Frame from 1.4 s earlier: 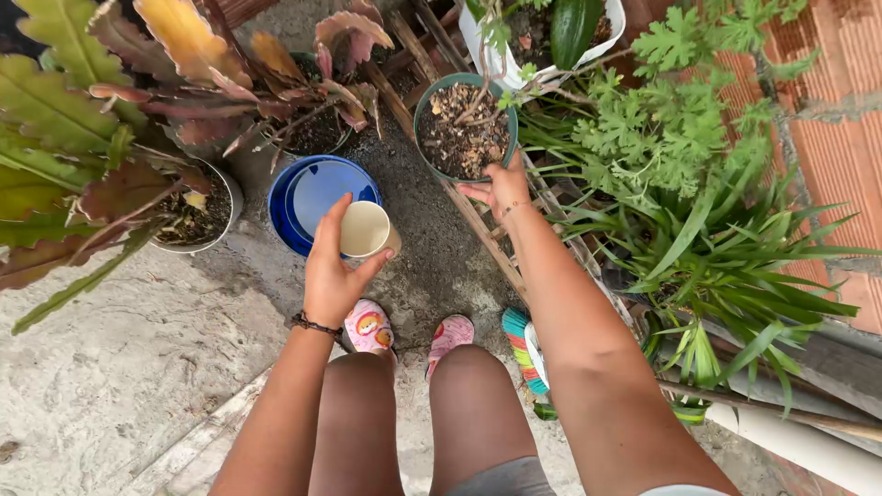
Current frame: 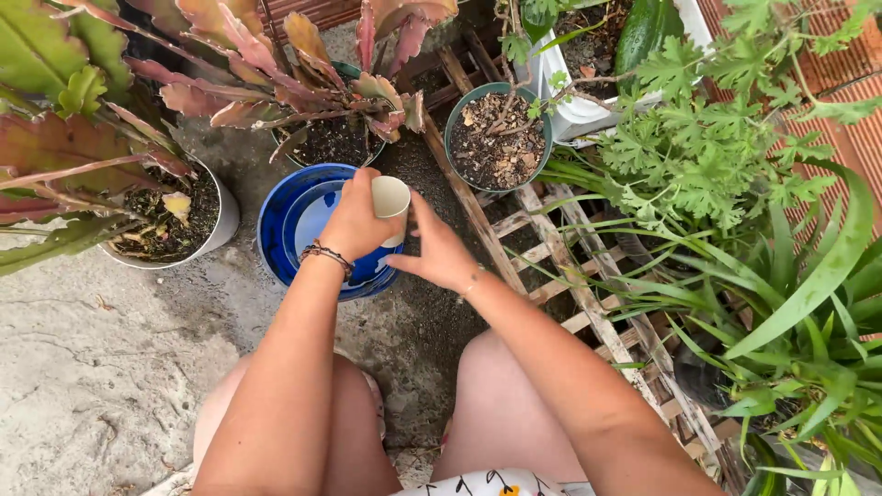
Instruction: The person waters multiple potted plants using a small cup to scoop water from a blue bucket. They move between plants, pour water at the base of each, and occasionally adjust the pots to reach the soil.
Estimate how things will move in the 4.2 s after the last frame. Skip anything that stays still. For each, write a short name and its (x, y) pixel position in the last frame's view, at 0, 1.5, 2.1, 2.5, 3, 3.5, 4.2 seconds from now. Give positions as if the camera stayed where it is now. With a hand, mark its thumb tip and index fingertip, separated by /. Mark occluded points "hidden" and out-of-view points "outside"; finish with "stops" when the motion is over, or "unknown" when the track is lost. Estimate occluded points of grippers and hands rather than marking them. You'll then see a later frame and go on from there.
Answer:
small cream cup: (390, 207) hidden (581, 144) (580, 166) (576, 177) stops
left hand: (401, 219)/(376, 171) (427, 177)/(424, 151) (517, 165)/(524, 134) (506, 173)/(522, 145) (501, 149)/(506, 139) (506, 145)/(506, 138) (453, 160)/(461, 152)
right hand: (388, 257)/(408, 188) (373, 239)/(379, 191) (562, 172)/(607, 133) (562, 188)/(608, 152) (554, 195)/(602, 159) (551, 200)/(593, 168) (550, 197)/(591, 166)

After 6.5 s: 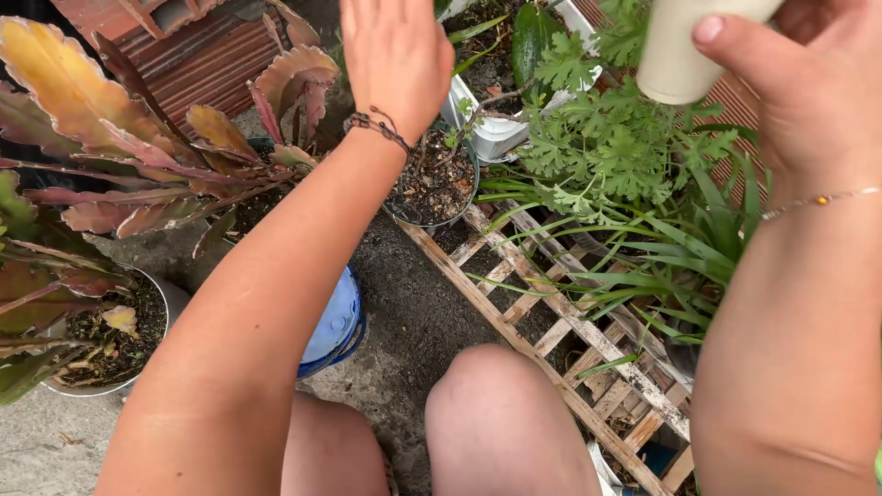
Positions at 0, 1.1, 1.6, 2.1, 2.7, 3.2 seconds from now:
small cream cup: (692, 44) (466, 176) hidden hidden (327, 288) (456, 137)
right hand: (716, 50)/outside (466, 217)/(496, 142) (282, 325)/(273, 315) (283, 340)/(282, 311) (354, 314)/(311, 265) (442, 141)/(483, 114)

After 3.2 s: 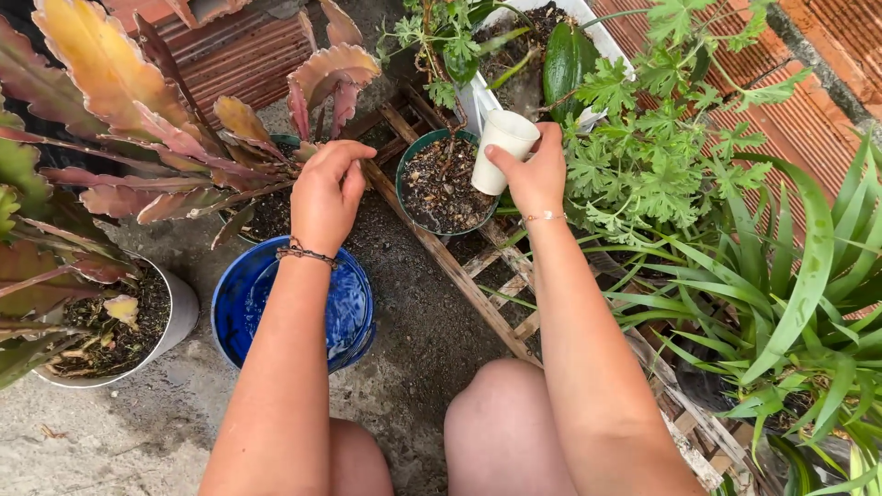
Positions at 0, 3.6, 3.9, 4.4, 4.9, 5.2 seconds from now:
small cream cup: (502, 150) (566, 228) (653, 220) (650, 345) (581, 319) (591, 309)
black pot with long striped leaves: hidden hidden (510, 252) (540, 276) (502, 279) (501, 276)
right hand: (488, 153)/(529, 131) (552, 255)/(582, 202) (630, 243)/(678, 204) (638, 374)/(666, 322) (581, 343)/(599, 295) (587, 309)/(608, 285)

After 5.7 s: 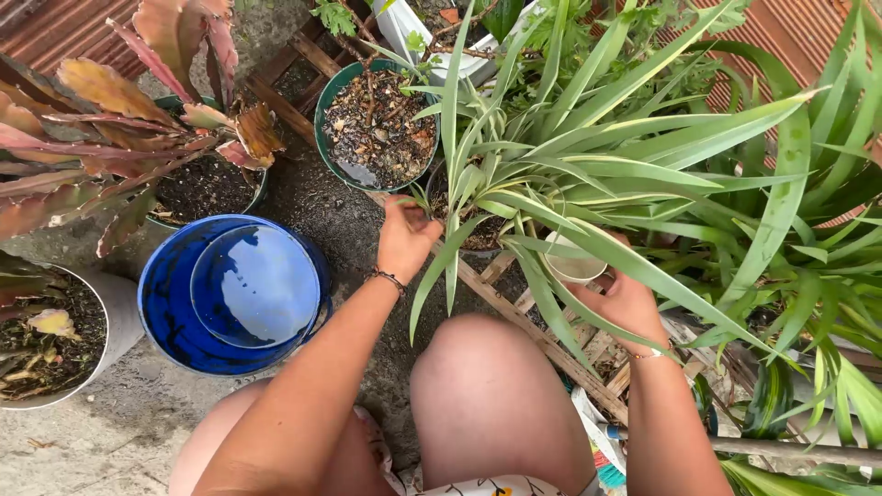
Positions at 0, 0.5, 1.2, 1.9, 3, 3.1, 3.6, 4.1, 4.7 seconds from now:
black pot with long striped leaves: (471, 214) (477, 231) (367, 268) hidden hidden hidden hidden hidden hidden
left hand: (437, 222)/(420, 206) (465, 250)/(435, 213) unknown
right hand: (563, 286)/(585, 228) (574, 296)/(581, 249) unknown

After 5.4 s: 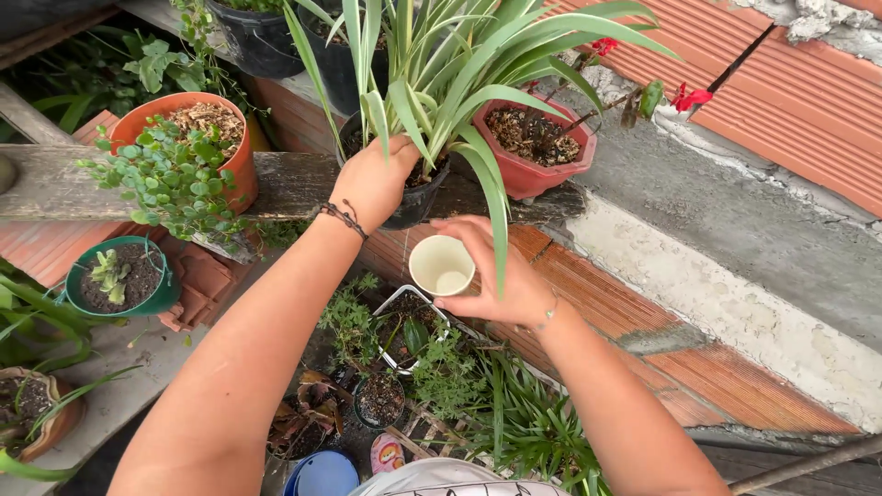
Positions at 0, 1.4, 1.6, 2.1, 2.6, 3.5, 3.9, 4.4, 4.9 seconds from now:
small cream cup: (442, 266) (399, 217) (397, 218) (399, 221) (459, 235) (484, 202) stops
black pot with long striped leaves: (397, 172) (394, 167) (389, 166) (399, 180) (399, 180) (399, 180) (399, 180) (399, 203) (402, 190)
plucked pale green leaf: hidden hidden hidden (369, 88) (344, 150) (380, 266) (546, 376) (492, 271) hidden
left hand: (397, 166)/(413, 149) (393, 144)/(396, 141) (393, 144)/(397, 134) (404, 134)/(389, 130) (354, 189)/(357, 170) (367, 301)/(374, 297) (411, 273)/(406, 261) (367, 205)/(323, 169) (316, 285)/(321, 280)
right hand: (444, 305)/(446, 235) (398, 255)/(406, 190) (398, 256)/(407, 189) (398, 257)/(407, 188) (452, 263)/(461, 204) (485, 245)/(510, 205) (498, 386)/(496, 383) (477, 310)/(465, 297) (545, 431)/(532, 414)

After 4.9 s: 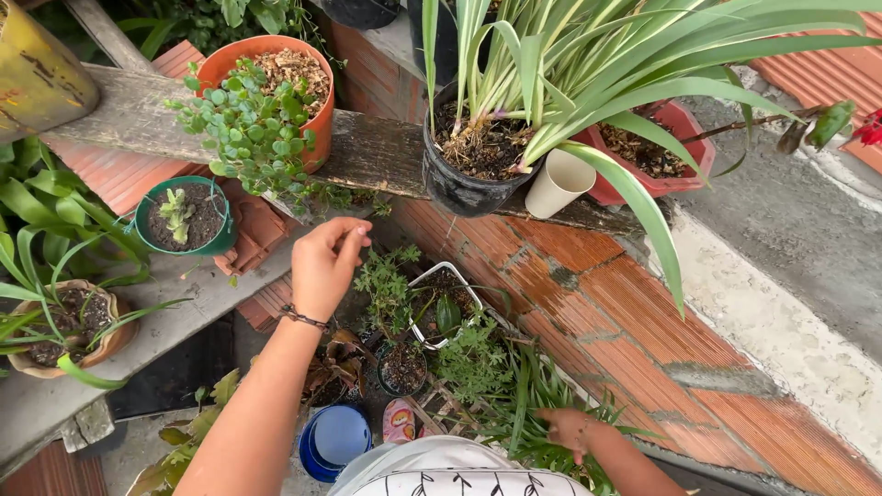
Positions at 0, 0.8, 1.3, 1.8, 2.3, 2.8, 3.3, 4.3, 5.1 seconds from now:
small cream cup: (560, 183) (563, 183) (559, 184) (566, 237) (464, 330) (383, 405) (358, 440) (363, 425) (332, 414)
orange pot with round-leaved succulent: (267, 103) (280, 101) (339, 103) (327, 90) (327, 90) hidden hidden hidden hidden
left hand: (363, 229)/(368, 225) (220, 85)/(237, 96) (276, 104)/(292, 101) (242, 150)/(261, 143) (231, 348)/(246, 341) (245, 423)/(251, 419) (267, 476)/(278, 481) (329, 432)/(335, 432) (322, 447)/(324, 443)
right hand: (543, 423)/(534, 404) (549, 196)/(616, 156) (547, 190)/(609, 163) (550, 245)/(604, 206) (471, 341)/(490, 290) (410, 419)/(393, 369) (377, 454)/(366, 409) (359, 421)/(375, 416) (344, 424)/(336, 398)

